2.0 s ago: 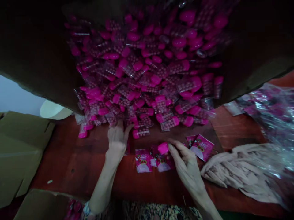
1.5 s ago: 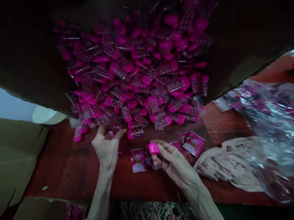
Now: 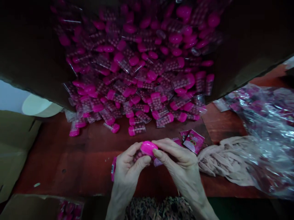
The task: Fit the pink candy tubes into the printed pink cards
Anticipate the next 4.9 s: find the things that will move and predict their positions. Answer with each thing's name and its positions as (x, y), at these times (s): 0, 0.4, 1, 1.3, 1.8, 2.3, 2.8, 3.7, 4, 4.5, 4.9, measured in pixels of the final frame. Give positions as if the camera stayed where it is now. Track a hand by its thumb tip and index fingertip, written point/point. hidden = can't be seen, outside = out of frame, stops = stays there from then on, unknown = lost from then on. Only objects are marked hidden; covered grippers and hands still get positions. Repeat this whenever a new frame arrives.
pink tube cap: (149, 148) (148, 145) (150, 150) (149, 143) (151, 153) (147, 146) (122, 144) (136, 152) (150, 150) (161, 155) (170, 151)
clear tube of pink candies: (142, 156) (146, 159) (150, 167) (149, 159) (151, 170) (147, 162) (123, 158) hidden hidden (161, 163) (169, 159)
printed pink card sleeve: (113, 169) (113, 169) (113, 169) (113, 169) (113, 169) (113, 169) (115, 170) (118, 170) (123, 175) (146, 178) (148, 176)
left hand: (150, 154)/(147, 144) (148, 150)/(149, 141) (149, 156)/(147, 141) (149, 148)/(148, 139) (153, 157)/(152, 149) (145, 148)/(147, 140) (121, 148)/(121, 139) (121, 161)/(117, 163) (129, 162)/(118, 151) (145, 164)/(143, 159) (144, 164)/(139, 167)
right hand: (154, 150)/(150, 144) (145, 165)/(149, 142) (146, 170)/(149, 146) (145, 164)/(149, 137) (148, 168)/(147, 154) (143, 168)/(144, 141) (130, 170)/(136, 140) (145, 154)/(136, 145) (142, 150)/(144, 154) (148, 160)/(147, 156) (155, 153)/(155, 148)

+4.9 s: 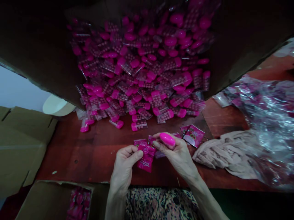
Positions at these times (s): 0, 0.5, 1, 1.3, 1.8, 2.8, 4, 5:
pink tube cap: (167, 140) (162, 143) (159, 149) (166, 140) (160, 142) (144, 165) (149, 148) (151, 144)
clear tube of pink candies: (166, 147) (161, 149) (164, 148) (166, 147) (160, 149) hidden hidden hidden
printed pink card sleeve: (146, 157) (143, 156) (140, 157) (142, 148) (137, 141) (134, 141) (138, 139) (143, 136)
left hand: (144, 151)/(140, 155) (143, 149)/(139, 152) (143, 148)/(138, 151) (128, 143)/(132, 138) (133, 141)/(134, 140) (127, 138)/(136, 136) (132, 137)/(136, 134) (145, 143)/(144, 138)
right hand: (154, 142)/(154, 138) (148, 147)/(148, 141) (146, 149)/(152, 155) (151, 141)/(154, 149) (146, 143)/(144, 144) (143, 150)/(137, 149) (155, 150)/(152, 131) (158, 146)/(162, 127)

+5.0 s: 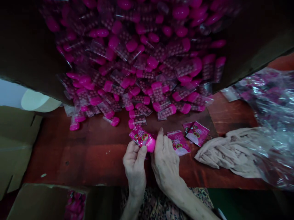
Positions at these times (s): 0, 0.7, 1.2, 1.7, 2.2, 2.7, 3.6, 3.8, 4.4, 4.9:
pink tube cap: (151, 145) (147, 141) (146, 142) (143, 144) (141, 146) (136, 144) (135, 147) (132, 148) (134, 146) (134, 146)
clear tube of pink candies: hidden (153, 148) (153, 150) (150, 153) (148, 155) (144, 153) (144, 155) (141, 155) stops
printed pink card sleeve: (142, 138) (140, 133) (139, 135) (135, 136) (133, 138) (127, 137) (125, 140) (122, 142) (127, 139) (129, 137)
left hand: (144, 145)/(143, 139) (144, 139)/(142, 135) (143, 144)/(145, 142) (138, 142)/(141, 139) (132, 146)/(140, 148) (132, 144)/(138, 144) (127, 145)/(136, 145) (124, 148)/(133, 147) (132, 147)/(137, 142) (129, 147)/(137, 140)
right hand: (159, 146)/(164, 126) (152, 153)/(156, 135) (149, 152)/(152, 136) (144, 154)/(148, 135) (140, 156)/(144, 134) (145, 158)/(149, 134) (142, 158)/(140, 142) (141, 158)/(137, 144) (138, 156)/(135, 150) (137, 156)/(135, 161)

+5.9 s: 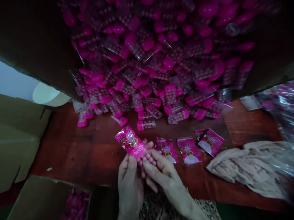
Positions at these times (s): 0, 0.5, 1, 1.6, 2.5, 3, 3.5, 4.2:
pink tube cap: (139, 152) (138, 155) (135, 157) (141, 156) (127, 159) (132, 153) hidden hidden
clear tube of pink candies: (147, 161) (148, 165) (143, 164) (154, 162) (139, 165) (143, 160) hidden hidden
printed pink card sleeve: (131, 143) (130, 148) (124, 148) (129, 146) (117, 140) (109, 143) (115, 141) (130, 148)
left hand: (132, 154)/(142, 146) (139, 153)/(146, 150) (124, 150)/(141, 148) (125, 151)/(146, 144) (115, 142)/(132, 141) (111, 143)/(120, 143) (117, 141)/(119, 144) (125, 145)/(127, 146)
right hand: (144, 162)/(139, 164) (143, 170)/(140, 154) (140, 168)/(133, 160) (146, 164)/(143, 165) (132, 167)/(128, 154) (141, 163)/(138, 150) unknown

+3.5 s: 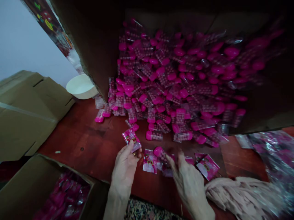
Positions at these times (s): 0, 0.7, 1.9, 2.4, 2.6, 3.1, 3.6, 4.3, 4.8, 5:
printed pink card sleeve: (132, 140) (145, 149) (137, 150) (123, 143) (125, 142) (129, 141) (135, 140) (141, 136) (141, 139) (141, 136)
candy tube with pink cap: (154, 136) (154, 136) (154, 136) (153, 136) (153, 135) (150, 142) (150, 146) (153, 149) stops
left hand: (133, 141)/(134, 143) (143, 145)/(143, 146) (133, 144)/(132, 145) (116, 138)/(118, 138) (118, 138)/(119, 138) (123, 137)/(125, 137) (132, 137)/(134, 138) (146, 140)/(147, 144) (154, 143)/(154, 143) (148, 138)/(152, 141)

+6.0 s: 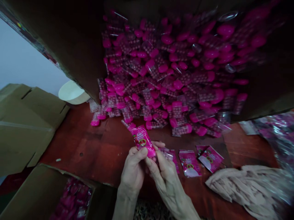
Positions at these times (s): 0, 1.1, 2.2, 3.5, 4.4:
candy tube with pink cap: (152, 154) (150, 158) hidden (154, 161) (150, 156)
left hand: (147, 147)/(155, 149) (141, 144)/(159, 149) (137, 140)/(153, 142) (142, 146)/(142, 150) (144, 148)/(146, 149)

